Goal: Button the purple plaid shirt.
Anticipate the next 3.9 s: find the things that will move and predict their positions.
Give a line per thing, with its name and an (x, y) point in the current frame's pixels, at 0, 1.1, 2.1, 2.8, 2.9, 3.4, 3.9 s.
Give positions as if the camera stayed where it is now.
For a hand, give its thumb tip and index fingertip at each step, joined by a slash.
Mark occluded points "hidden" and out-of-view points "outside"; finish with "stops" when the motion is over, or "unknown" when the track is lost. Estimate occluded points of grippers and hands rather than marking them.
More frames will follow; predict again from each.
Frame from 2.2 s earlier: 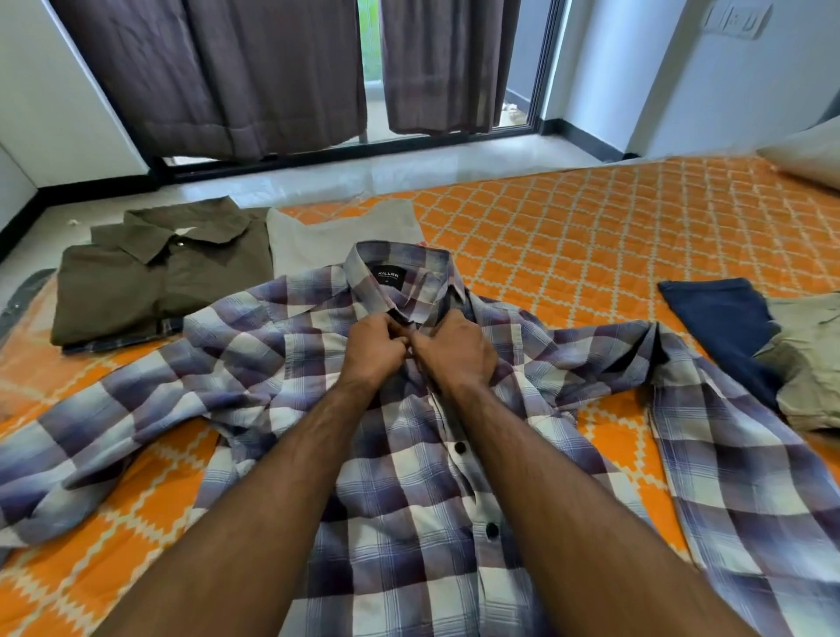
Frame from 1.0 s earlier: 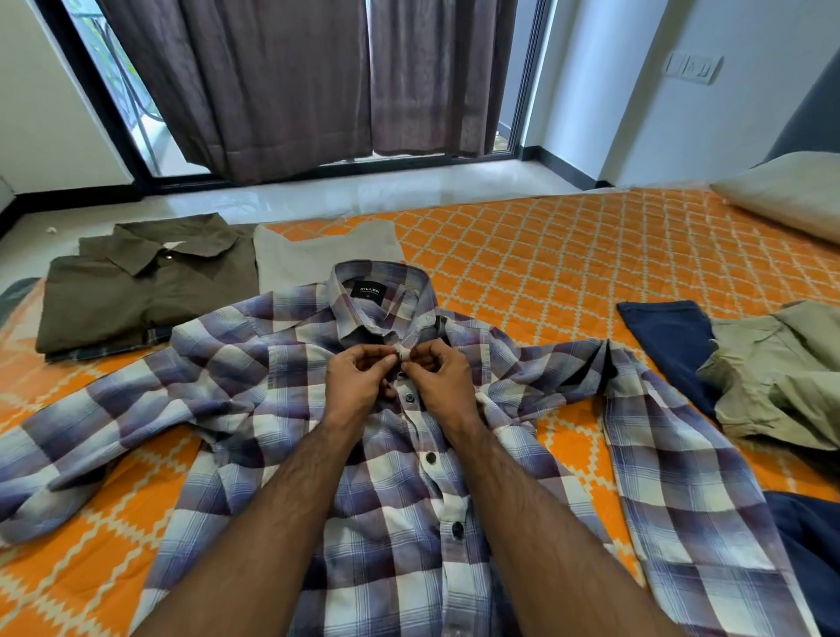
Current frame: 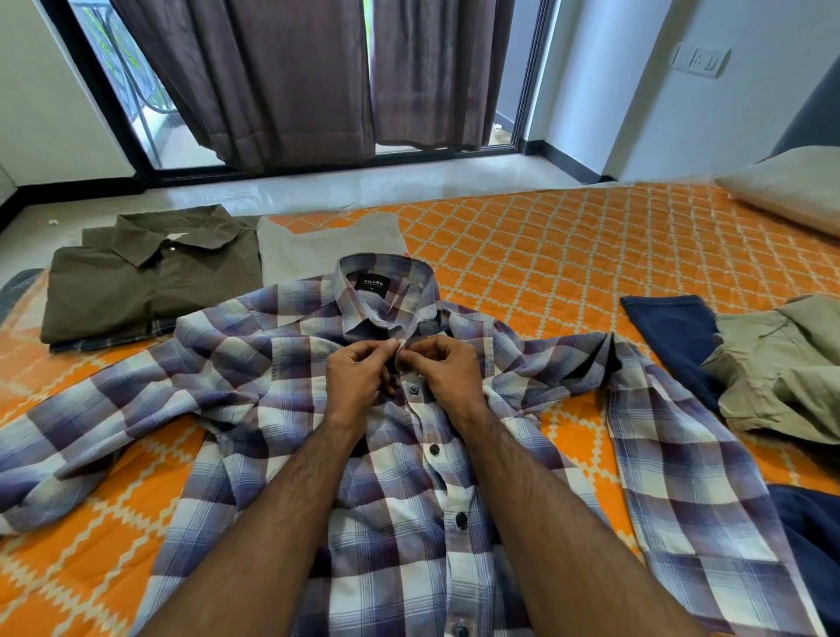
purple plaid shirt: (400, 473) (398, 475) (370, 468) (354, 574) (338, 628) outside outside
left hand: (396, 344)/(396, 351) (388, 350)/(387, 349) (372, 323)/(371, 308) (335, 382)/(337, 393) (324, 429)/(329, 442) (307, 544)/(314, 562) (295, 523)/(295, 539)
right hand: (400, 357)/(407, 355) (400, 356)/(406, 354) (417, 318)/(420, 326) (401, 370)/(406, 379) (380, 420)/(397, 438) (335, 554)/(343, 559) (317, 558)/(327, 533)

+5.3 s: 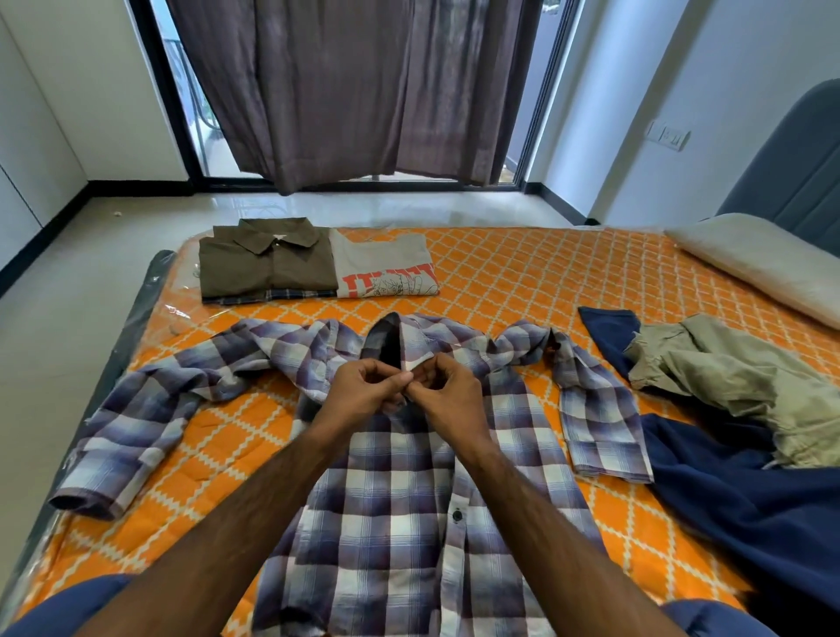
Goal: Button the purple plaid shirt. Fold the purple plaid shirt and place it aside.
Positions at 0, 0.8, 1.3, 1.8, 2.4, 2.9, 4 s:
purple plaid shirt: (407, 473) (404, 470) (395, 469) (447, 342) (534, 228) (447, 252) (591, 237)
left hand: (407, 376)/(405, 378) (396, 363)/(390, 338) (436, 313)/(438, 285) (448, 139)/(421, 54) outside outside outside
right hand: (406, 378)/(414, 379) (425, 361)/(435, 357) (429, 331)/(433, 310) (591, 55)/(575, 33) outside (548, 170)/(544, 160) outside

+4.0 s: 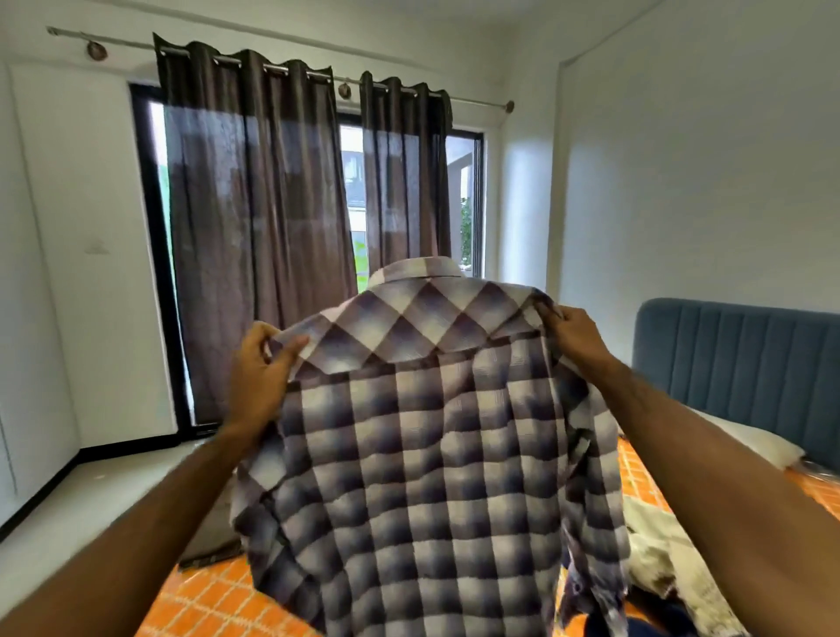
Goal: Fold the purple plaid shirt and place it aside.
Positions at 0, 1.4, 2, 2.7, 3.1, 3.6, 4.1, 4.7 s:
purple plaid shirt: (427, 486) (410, 587) (396, 574) (404, 615) (397, 597) (399, 599) (405, 608) (406, 616)
left hand: (309, 337)/(289, 352) (238, 379)/(251, 380) (303, 451)/(297, 454) (395, 576)/(396, 554) (484, 635)/(480, 599) outside outside outside
right hand: (536, 298)/(534, 326) (548, 341)/(531, 349) (473, 435)/(474, 435) (478, 554)/(481, 529) (539, 545)/(533, 531) (534, 633)/(537, 625) outside outside

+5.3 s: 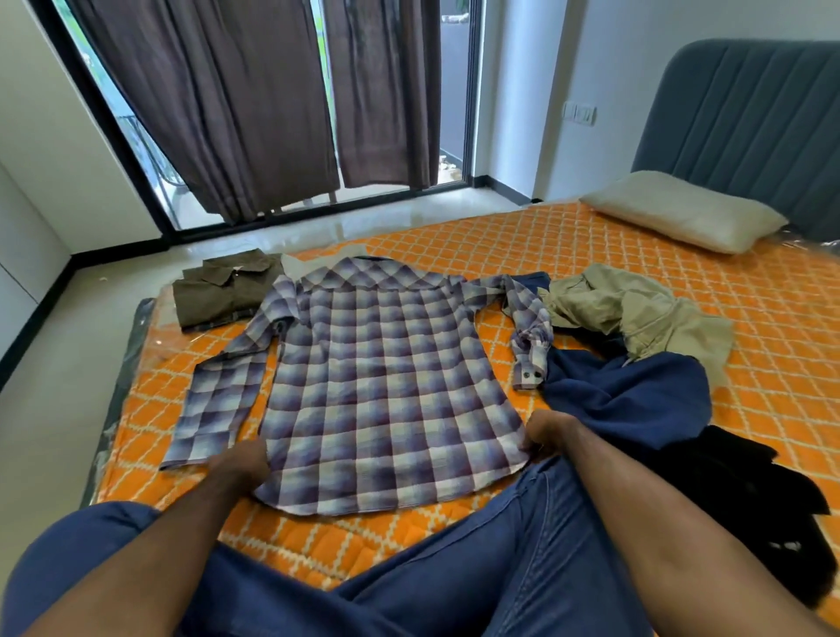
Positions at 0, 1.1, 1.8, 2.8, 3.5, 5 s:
purple plaid shirt: (381, 374) (398, 356) (397, 354) (351, 372) (347, 381) (348, 383)
left hand: (263, 468)/(262, 456) (487, 333)/(470, 314) (479, 316)/(470, 309) (375, 309)/(386, 296) (371, 347)/(372, 328) (376, 328)/(372, 325)
right hand: (521, 448)/(523, 443) (488, 360)/(488, 358) (502, 412)/(489, 372) (372, 402)/(369, 375) (346, 441)/(351, 409) (399, 283)/(400, 283)

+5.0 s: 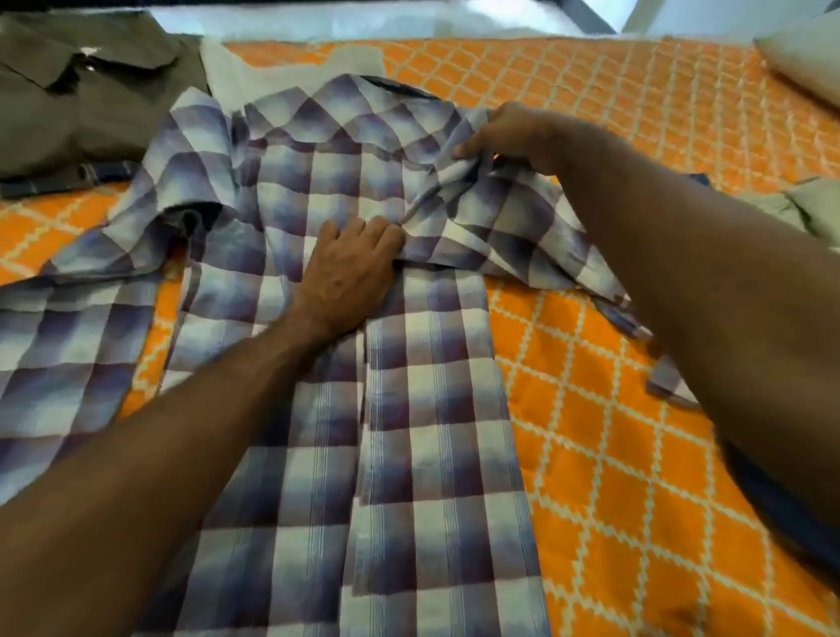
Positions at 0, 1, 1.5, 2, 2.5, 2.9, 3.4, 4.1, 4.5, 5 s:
purple plaid shirt: (335, 355) (330, 332) (320, 317) (338, 319) (345, 336) (330, 372) (356, 393) (329, 400) (335, 409) (333, 407)
left hand: (401, 254)/(392, 243) (384, 263)/(391, 230) (416, 245)/(422, 272) (387, 247)/(403, 242) (397, 237)/(369, 231) (506, 360)/(503, 376) (594, 381)/(603, 403) (629, 529)/(606, 498) (637, 524)/(583, 459) (665, 575)/(660, 551)
right hand: (457, 154)/(457, 154) (501, 244)/(505, 229) (521, 215)/(524, 252) (537, 305)/(559, 311) (558, 375)/(555, 362) (551, 467)/(561, 443) (655, 432)/(666, 381) (675, 528)/(682, 474) (691, 536)/(695, 516) (688, 557)/(692, 565)

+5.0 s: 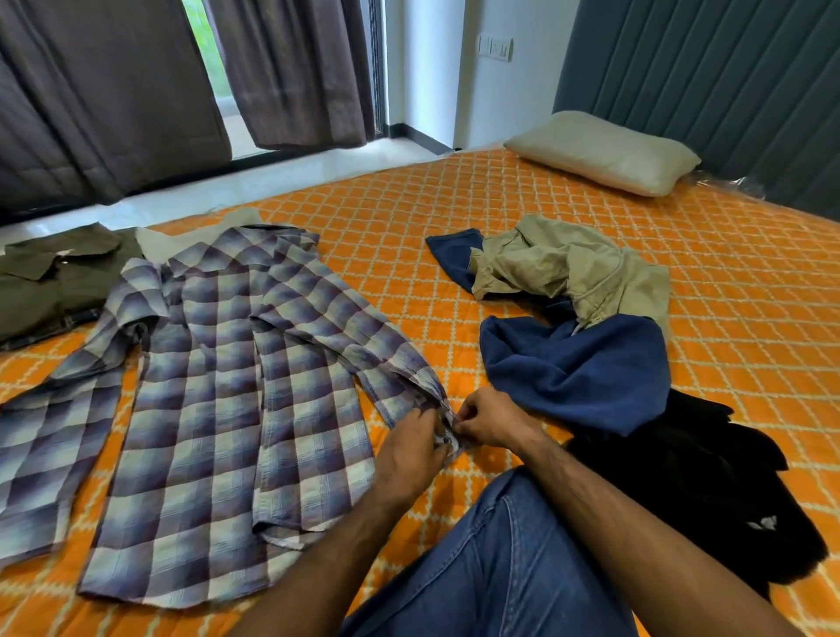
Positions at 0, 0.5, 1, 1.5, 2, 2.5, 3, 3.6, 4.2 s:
purple plaid shirt: (230, 390) (230, 389) (228, 390) (228, 390) (233, 387) (229, 392) (235, 394) (242, 382) (244, 356)
left hand: (445, 440)/(442, 429) (441, 438)/(439, 453) (440, 435)/(435, 423) (407, 392)/(402, 361) (423, 421)/(404, 371) (348, 338)/(323, 322) (277, 356)/(258, 326) (253, 326)/(234, 308) (255, 295)/(248, 314)
right hand: (456, 427)/(461, 431) (463, 430)/(464, 435) (455, 420)/(453, 420) (444, 437)/(434, 422) (426, 416)/(445, 395) (407, 350)/(392, 350) (338, 478)/(323, 459) (316, 342)/(322, 358) (296, 262)/(286, 252)

